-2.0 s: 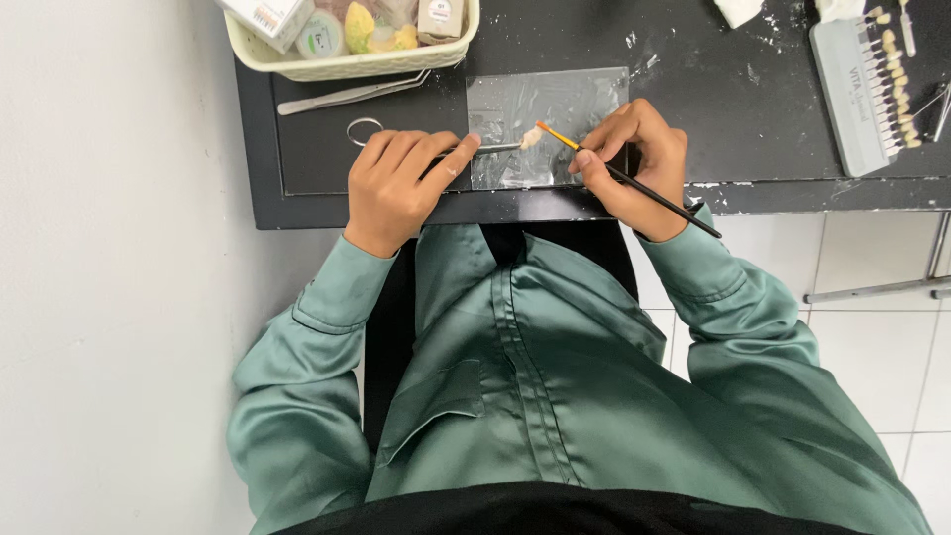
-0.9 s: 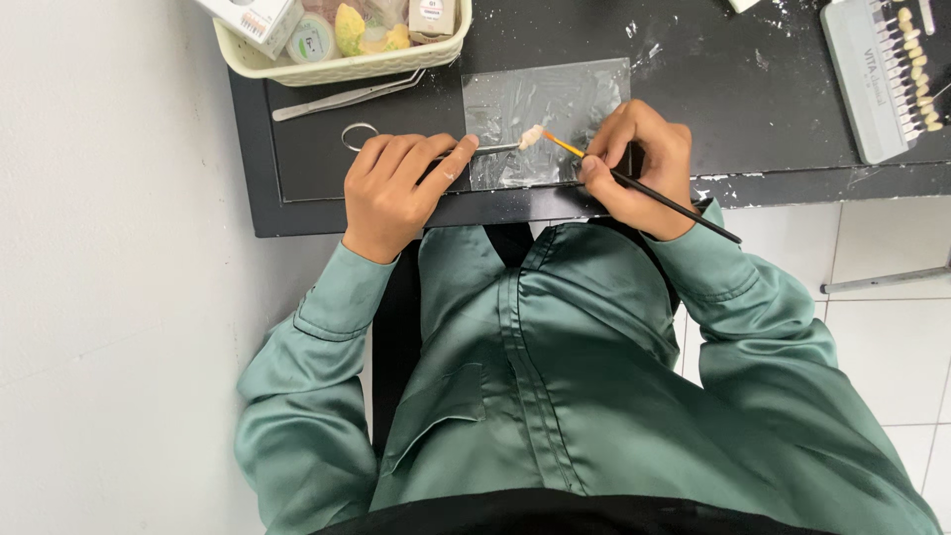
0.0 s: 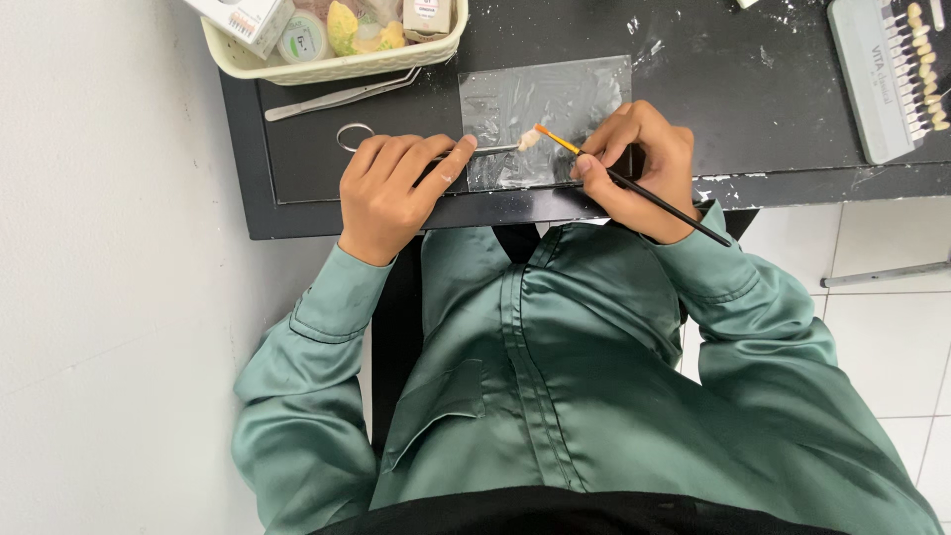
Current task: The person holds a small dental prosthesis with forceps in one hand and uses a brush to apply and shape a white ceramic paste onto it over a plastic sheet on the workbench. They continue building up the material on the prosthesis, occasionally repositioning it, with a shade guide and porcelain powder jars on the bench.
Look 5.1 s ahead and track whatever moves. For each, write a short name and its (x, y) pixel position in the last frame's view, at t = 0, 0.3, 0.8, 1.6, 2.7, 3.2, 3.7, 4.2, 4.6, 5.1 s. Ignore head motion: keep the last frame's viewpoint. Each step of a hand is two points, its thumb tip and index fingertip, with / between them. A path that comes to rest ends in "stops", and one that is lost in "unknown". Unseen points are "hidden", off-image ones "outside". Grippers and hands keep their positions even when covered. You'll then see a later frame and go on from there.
black paintbrush with orange tip: (633, 186) (646, 197) (634, 193) (646, 193) (630, 189) (642, 193) (635, 197) (643, 208) (621, 203) (624, 205)
right hand: (584, 158)/(609, 159) (589, 165)/(620, 170) (581, 166)/(615, 172) (591, 164)/(621, 167) (577, 164)/(606, 167) (585, 163)/(617, 167) (581, 170)/(614, 174) (582, 179)/(618, 181) (569, 182)/(604, 184) (571, 184)/(603, 186)

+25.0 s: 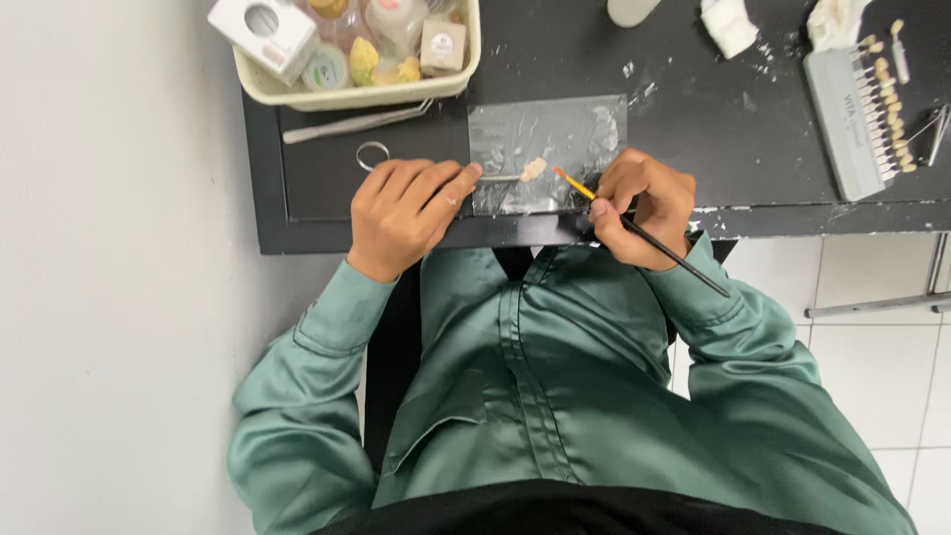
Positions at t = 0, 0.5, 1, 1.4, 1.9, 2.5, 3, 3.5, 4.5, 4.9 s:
black paintbrush with orange tip: (642, 233) (640, 232) (639, 233) (639, 232) (639, 230) (642, 226) (683, 206) (644, 183) (630, 208) (624, 217)
right hand: (597, 201)/(620, 207) (594, 201)/(617, 205) (592, 199)/(618, 204) (592, 199)/(618, 204) (591, 198)/(617, 203) (599, 191)/(626, 188) (647, 172)/(681, 181) (630, 186)/(651, 182) (619, 209)/(644, 214) (614, 217)/(638, 222)

